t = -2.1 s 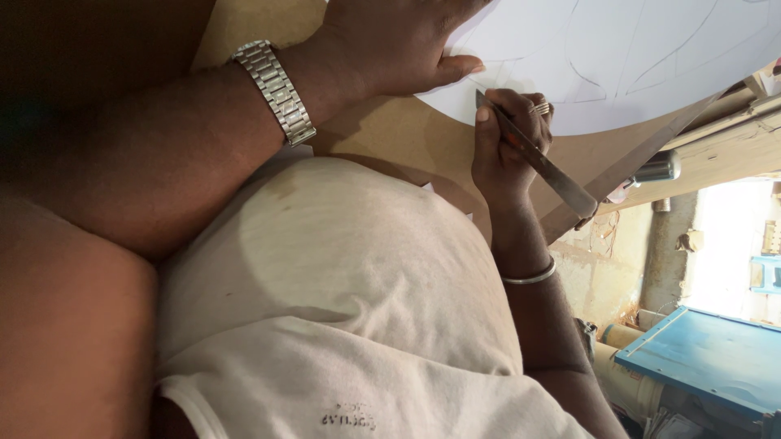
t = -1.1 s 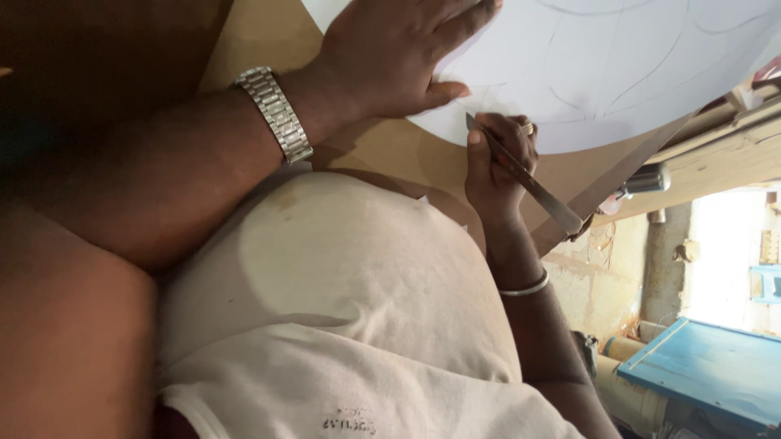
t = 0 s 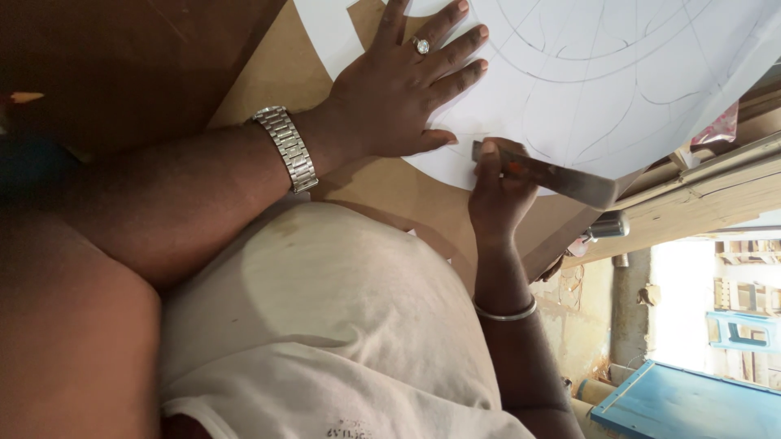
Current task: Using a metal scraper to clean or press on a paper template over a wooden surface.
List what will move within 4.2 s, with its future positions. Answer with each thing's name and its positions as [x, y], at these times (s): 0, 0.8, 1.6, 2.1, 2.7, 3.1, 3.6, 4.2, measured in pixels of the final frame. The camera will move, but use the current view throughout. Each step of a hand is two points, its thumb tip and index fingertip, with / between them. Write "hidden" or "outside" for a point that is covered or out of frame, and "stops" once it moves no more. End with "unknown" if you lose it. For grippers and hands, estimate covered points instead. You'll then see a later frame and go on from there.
flat metal scraper blade: [544, 173] [541, 171] [541, 193] [541, 194] [543, 198] stops
left hand: [452, 144]/[481, 63] [444, 155]/[480, 85] [454, 146]/[455, 132] [459, 137]/[453, 130] [462, 140]/[457, 132] [456, 145]/[445, 127] [460, 142]/[449, 127] [452, 127]/[452, 122]
right hand: [492, 147]/[490, 146] [486, 148]/[484, 144] [486, 158]/[485, 153] [488, 158]/[486, 151] [495, 162]/[493, 153] stops

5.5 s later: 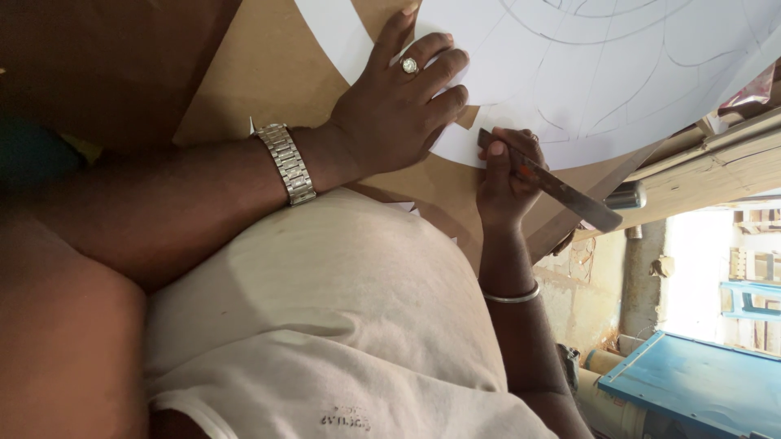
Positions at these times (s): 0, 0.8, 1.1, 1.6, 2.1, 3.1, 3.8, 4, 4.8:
flat metal scraper blade: [549, 183] [536, 190] [532, 192] [527, 194] [526, 193] [523, 196] [523, 195] [521, 196] [517, 200]
left hand: [449, 113]/[445, 96] [454, 122]/[447, 98] [454, 125]/[447, 99] [456, 125]/[447, 100] [454, 129]/[449, 101] stops
right hand: [498, 141]/[497, 134] [487, 144]/[487, 139] [485, 142]/[485, 137] [476, 144]/[481, 139] [476, 144]/[481, 139] [473, 147]/[478, 142] [473, 147]/[480, 141] [471, 147]/[478, 141] [469, 150]/[475, 145]

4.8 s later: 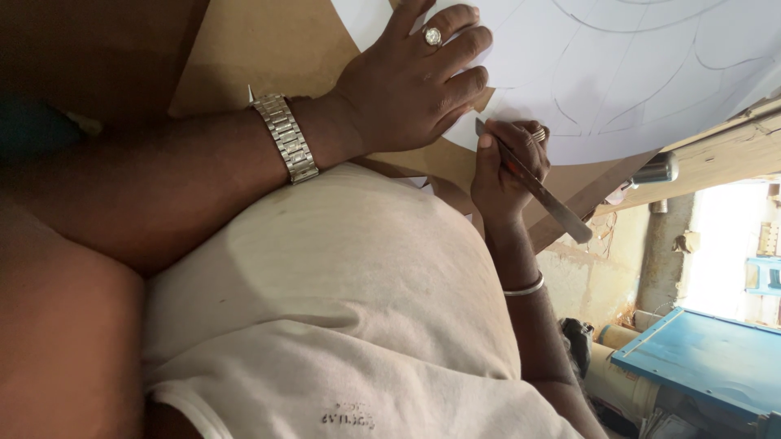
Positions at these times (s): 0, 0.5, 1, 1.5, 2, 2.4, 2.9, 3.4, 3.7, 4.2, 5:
flat metal scraper blade: [533, 184] [532, 185] [527, 186] [527, 186] [522, 189] [522, 189] [523, 189] [521, 190] [519, 191] stops

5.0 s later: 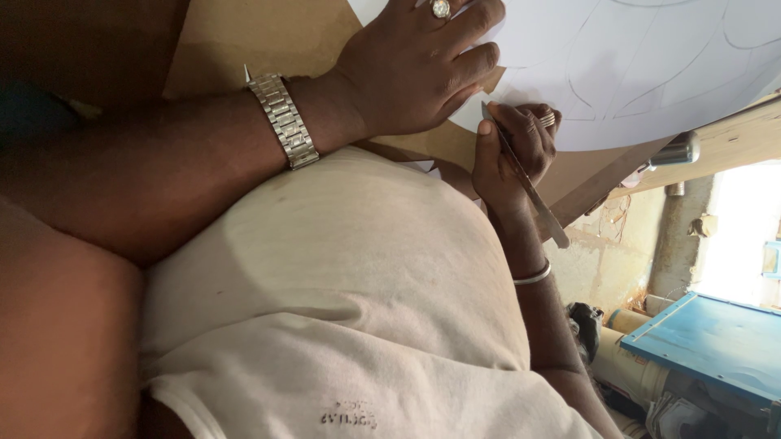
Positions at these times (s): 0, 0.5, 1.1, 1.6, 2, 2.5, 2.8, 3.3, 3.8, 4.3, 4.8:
flat metal scraper blade: [524, 178] [518, 180] [518, 182] [531, 180] [556, 161] [584, 134] [582, 132] [578, 129] [578, 128] [577, 131] [570, 138]
right hand: [481, 118]/[490, 108] [480, 120]/[489, 109] [480, 123]/[488, 112] [483, 121]/[495, 111] [504, 105]/[509, 98] [528, 88]/[520, 84] [526, 86]/[519, 83] [521, 87]/[511, 90] [517, 90]/[509, 96] [517, 91]/[510, 98] [509, 99]/[505, 102]

